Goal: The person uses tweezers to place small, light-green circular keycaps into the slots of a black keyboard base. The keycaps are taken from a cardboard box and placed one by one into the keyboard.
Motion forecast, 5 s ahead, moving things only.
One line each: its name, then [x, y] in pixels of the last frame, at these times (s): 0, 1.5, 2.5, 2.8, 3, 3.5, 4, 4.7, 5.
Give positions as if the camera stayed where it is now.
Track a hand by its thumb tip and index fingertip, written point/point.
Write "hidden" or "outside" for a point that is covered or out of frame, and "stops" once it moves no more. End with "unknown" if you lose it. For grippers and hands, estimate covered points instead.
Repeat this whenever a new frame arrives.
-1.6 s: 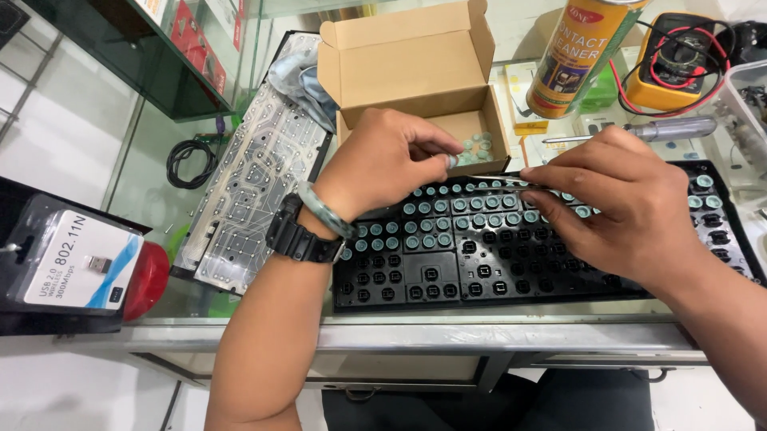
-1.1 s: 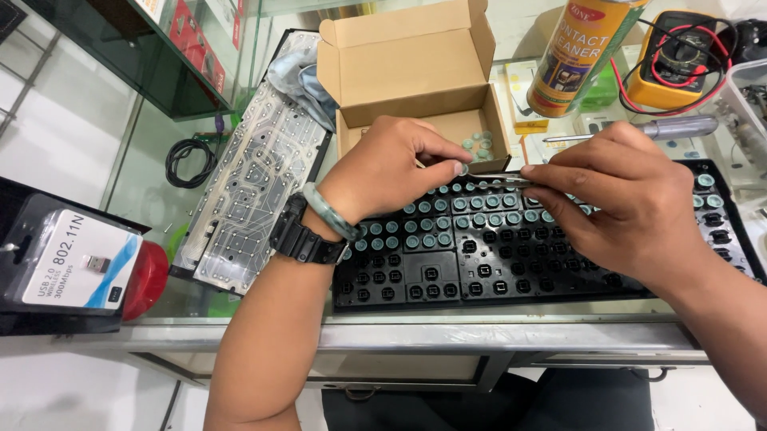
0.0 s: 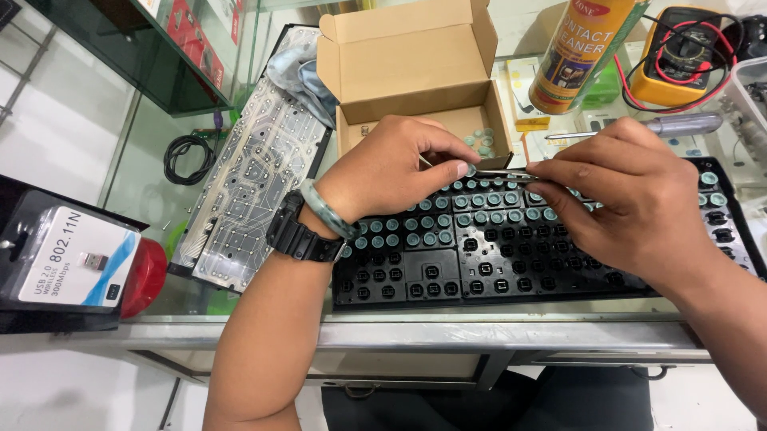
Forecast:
metal tweezers: [518, 175] [519, 181] [519, 183] [512, 193] [503, 222] [508, 237] stops
light-green round keycap: [470, 170] [469, 169] [471, 176] [465, 191] [465, 223] [472, 241] stops
left hand: [465, 167]/[479, 161] [466, 164]/[477, 161] [467, 168]/[477, 170] [450, 143]/[462, 139] [403, 119]/[397, 119] [375, 128]/[367, 114] [381, 134]/[376, 116] stops
right hand: [531, 177]/[531, 170] [529, 183]/[533, 177] [529, 183]/[529, 184] [524, 197]/[524, 191] [516, 220]/[511, 218] [520, 234]/[515, 235] stops

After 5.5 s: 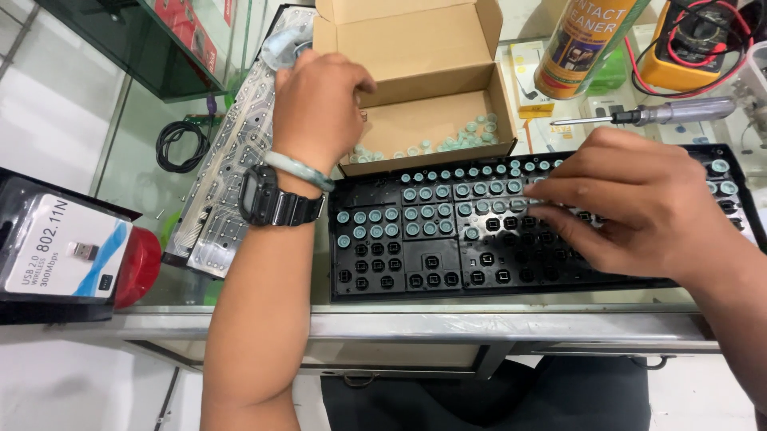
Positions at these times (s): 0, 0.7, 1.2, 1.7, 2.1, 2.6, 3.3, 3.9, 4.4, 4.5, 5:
metal tweezers: [518, 200] [549, 164] [552, 158] [548, 156] [549, 153] [556, 151] [552, 151] [552, 151] [538, 160] [534, 161] [524, 166]
light-green round keycap: hidden hidden hidden hidden [406, 101] [398, 100] [405, 102] [413, 100] [452, 133] [457, 135] [474, 162]
left hand: [360, 108]/[374, 93] [403, 149]/[417, 141] [391, 151]/[414, 132] [401, 122]/[427, 94] [400, 94]/[425, 64] [406, 106]/[424, 79] [404, 103]/[418, 88] [413, 100]/[417, 91] [455, 133]/[445, 143] [456, 136]/[450, 146] [472, 160]/[467, 171]
right hand: [528, 206]/[528, 194] [556, 167]/[567, 157] [557, 160]/[566, 151] [559, 161]/[565, 149] [560, 159]/[567, 146] [564, 158]/[570, 143] [559, 155]/[569, 142] [556, 154]/[563, 141] [546, 165]/[551, 153] [542, 166]/[546, 156] [538, 170]/[538, 163]

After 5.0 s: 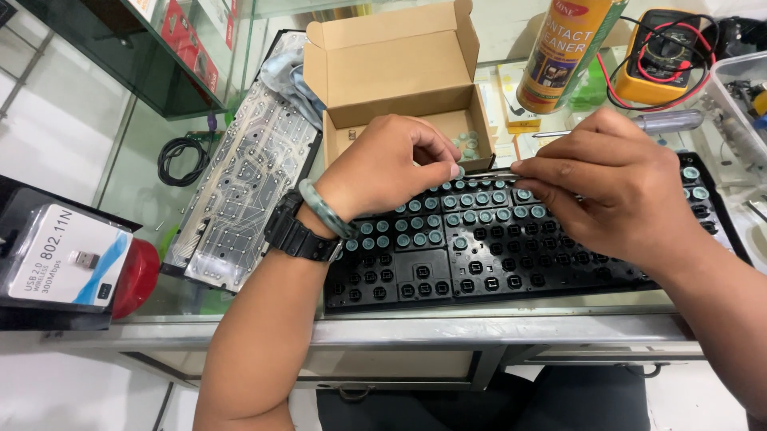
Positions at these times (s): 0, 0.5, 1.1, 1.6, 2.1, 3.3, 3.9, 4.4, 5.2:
metal tweezers: [503, 174] [504, 178] [522, 215] [513, 223] [513, 223] [616, 90] [615, 98] [553, 142] [504, 170]
light-green round keycap: [459, 171] [459, 176] [490, 224] [480, 232] stops
light-green round keycap: hidden hidden hidden hidden hidden hidden hidden [421, 138] [444, 165]
left hand: [456, 169]/[453, 180] [453, 170]/[453, 185] [406, 129]/[385, 138] [359, 139]/[340, 124] [348, 147]/[341, 130] [465, 130]/[471, 119] [463, 135]/[468, 113] [420, 136]/[436, 133] [439, 163]/[449, 157]
right hand: [516, 176]/[516, 170] [519, 176]/[516, 173] [546, 205]/[530, 210] [530, 215]/[525, 222] [527, 218]/[524, 221] [622, 99]/[635, 82] [625, 101]/[626, 92] [561, 148]/[561, 141] [518, 177]/[517, 163]

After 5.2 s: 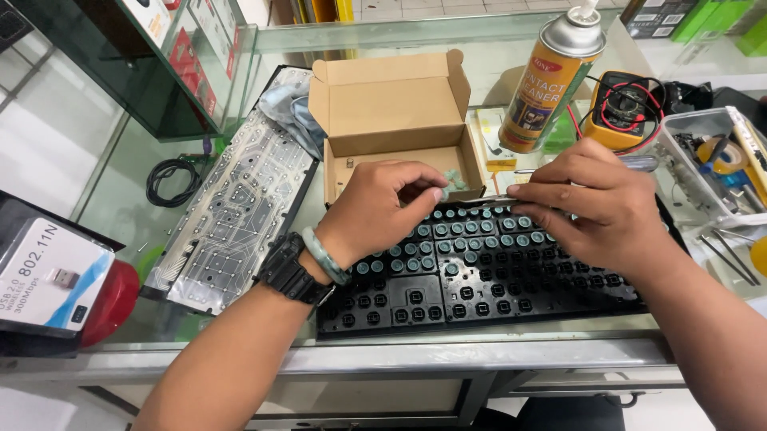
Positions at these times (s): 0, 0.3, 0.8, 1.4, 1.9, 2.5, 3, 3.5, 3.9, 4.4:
metal tweezers: [500, 200] [496, 204] [496, 208] [494, 217] [522, 241] [514, 246] [515, 246] [515, 243] [519, 215] [548, 173]
light-green round keycap: [442, 194] [444, 203] [449, 209] [454, 218] [491, 253] [485, 257] stops
left hand: [438, 192]/[446, 187] [440, 196]/[450, 195] [443, 201]/[451, 201] [451, 213]/[456, 211] [414, 179]/[416, 171] [406, 178]/[409, 173] [406, 180]/[408, 174] [399, 181]/[402, 175] [393, 189]/[404, 182] [438, 166]/[434, 157]
right hand: [512, 207]/[511, 194] [509, 210]/[507, 195] [508, 210]/[508, 200] [507, 213]/[505, 211] [536, 236]/[535, 233] [528, 243]/[522, 239] [526, 246]/[522, 239] [529, 239]/[525, 236] [533, 216]/[530, 213] [560, 175]/[561, 168]

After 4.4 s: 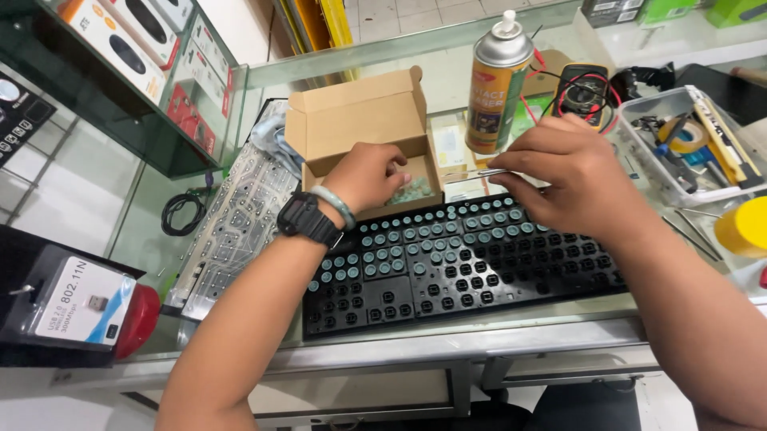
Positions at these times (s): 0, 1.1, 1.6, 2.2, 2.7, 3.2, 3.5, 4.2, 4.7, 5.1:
metal tweezers: [482, 174] [456, 206] [439, 213] [434, 212] [436, 216] [479, 208] [487, 225] [483, 238] [480, 204] [483, 178]
light-green round keycap: hidden [381, 204] [394, 201] [409, 213] [411, 217] [455, 211] [468, 239] [467, 252] stops
left hand: [407, 174]/[405, 165] [378, 199]/[393, 197] [382, 202]/[386, 199] [394, 215]/[403, 208] [397, 220]/[405, 212] [345, 170]/[354, 178] [364, 194]/[354, 192] [372, 189]/[365, 194] [344, 185]/[351, 174] [372, 196]/[379, 172]
right hand: [492, 174]/[492, 168] [466, 207]/[466, 202] [450, 214]/[447, 201] [447, 217]/[441, 204] [446, 216]/[444, 209] [496, 202]/[489, 204] [498, 221]/[494, 222] [494, 235]/[490, 235] [489, 208]/[487, 200] [488, 179]/[489, 170]

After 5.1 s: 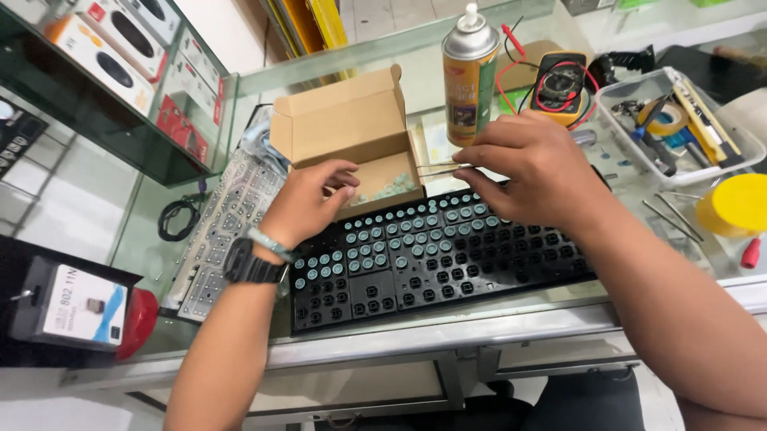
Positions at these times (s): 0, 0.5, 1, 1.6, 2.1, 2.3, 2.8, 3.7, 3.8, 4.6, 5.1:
metal tweezers: [451, 168] [462, 165] [452, 177] [422, 205] [413, 210] [412, 208] [407, 206] [405, 215] [407, 215] [474, 229] [471, 229]
light-green round keycap: hidden hidden hidden [339, 183] [356, 191] [368, 198] [379, 209] [380, 217] [381, 217] [453, 238] [453, 239]
left hand: [354, 192]/[360, 169] [397, 184]/[398, 182] [360, 187]/[363, 181] [340, 184]/[347, 175] [355, 189]/[362, 182] [363, 201]/[373, 190] [377, 216]/[385, 203] [380, 224]/[389, 212] [378, 221]/[388, 208] [332, 174]/[328, 185] [344, 184]/[333, 179]
right hand: [455, 169]/[455, 160] [467, 165]/[469, 163] [457, 179]/[459, 175] [431, 209]/[427, 197] [424, 215]/[420, 203] [423, 214]/[417, 198] [420, 212]/[413, 200] [416, 217]/[412, 209] [417, 218]/[416, 210] [484, 224]/[486, 224] [482, 227]/[482, 225]

